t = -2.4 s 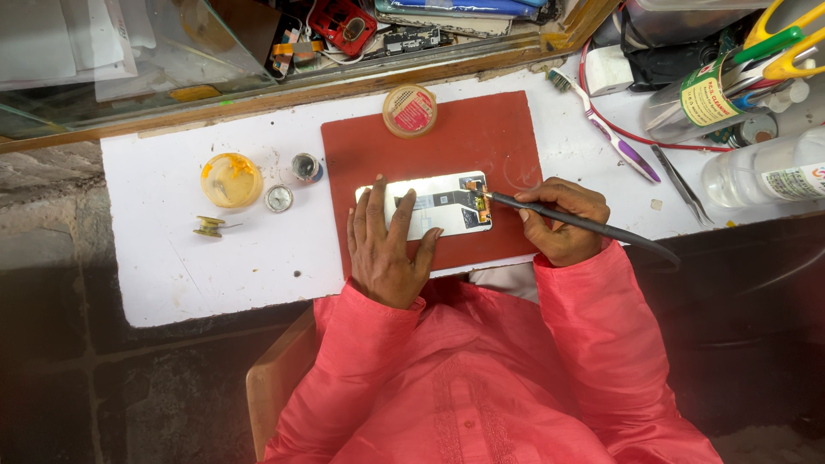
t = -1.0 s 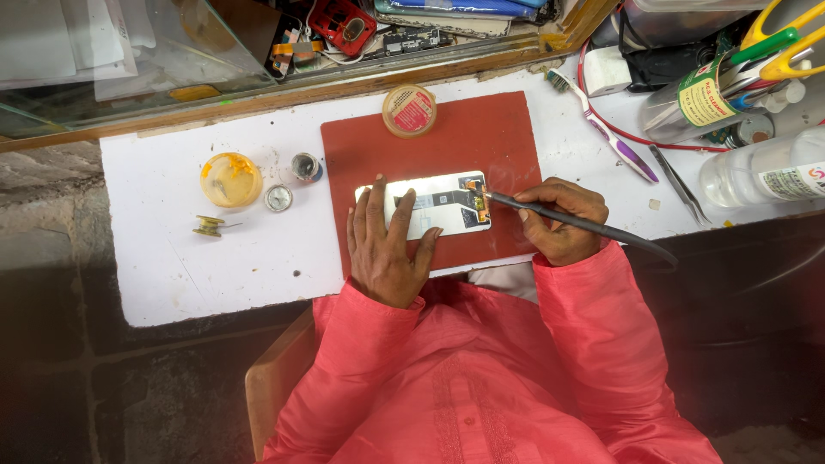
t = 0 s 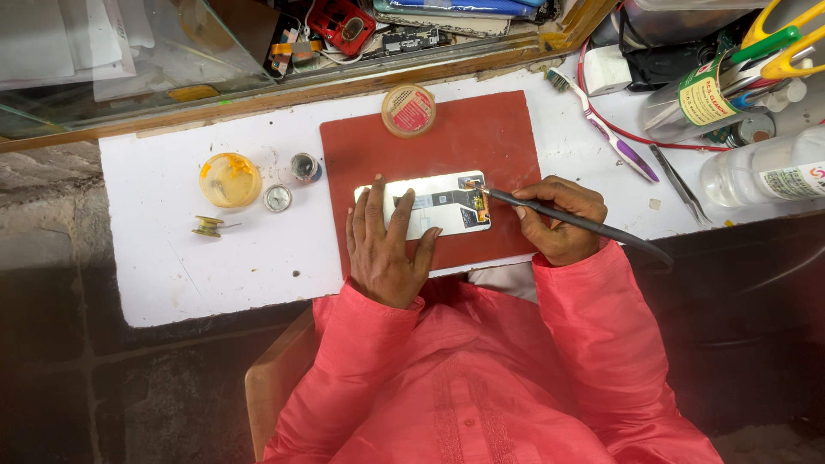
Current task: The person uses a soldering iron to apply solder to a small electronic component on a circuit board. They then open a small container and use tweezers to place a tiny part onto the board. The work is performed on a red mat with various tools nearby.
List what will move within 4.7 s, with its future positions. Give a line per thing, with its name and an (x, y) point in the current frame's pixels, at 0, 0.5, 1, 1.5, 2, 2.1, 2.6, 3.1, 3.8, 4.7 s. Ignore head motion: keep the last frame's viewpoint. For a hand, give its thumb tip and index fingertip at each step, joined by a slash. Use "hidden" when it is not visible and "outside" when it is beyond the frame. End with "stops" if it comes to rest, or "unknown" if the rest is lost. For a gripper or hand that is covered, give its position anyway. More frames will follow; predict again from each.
black soldering iron: (547, 210) (547, 211) (548, 213) (580, 211) (712, 267) (778, 303) outside outside outside hidden
left hand: (437, 230)/(409, 192) (437, 230)/(409, 191) (436, 229)/(410, 191) (435, 222)/(408, 185) (428, 214)/(401, 177) (427, 212)/(399, 176) (421, 209)/(394, 172) (411, 212)/(385, 175) (408, 219)/(382, 184) (421, 220)/(393, 184)
right hand: (518, 203)/(519, 192) (520, 205)/(521, 193) (521, 205)/(522, 195) (577, 207)/(573, 195) (744, 296)/(735, 284) (809, 347)/(803, 332) outside outside outside outside

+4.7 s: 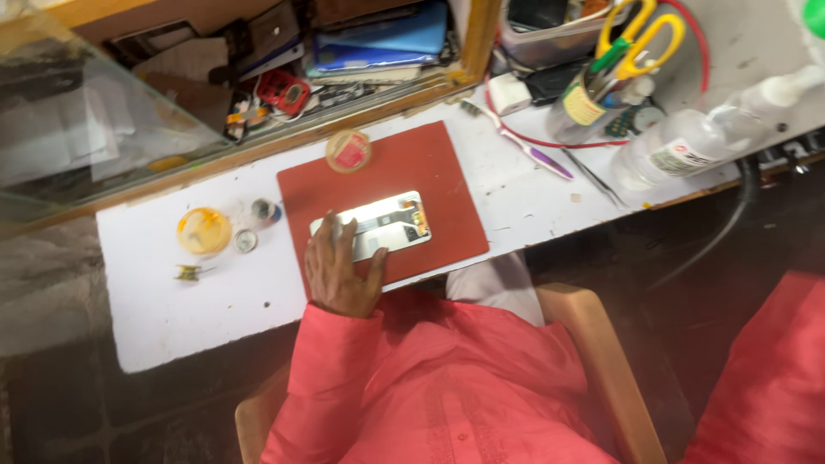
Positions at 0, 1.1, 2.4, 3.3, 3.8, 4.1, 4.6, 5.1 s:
metal tweezers: (594, 177) (594, 177) (478, 196) (459, 189) stops
left hand: (384, 250)/(352, 221) (390, 263)/(366, 240) stops
right hand: (821, 181)/outside (565, 206)/(572, 202) (477, 202)/(485, 186) (465, 195)/(464, 183) stops

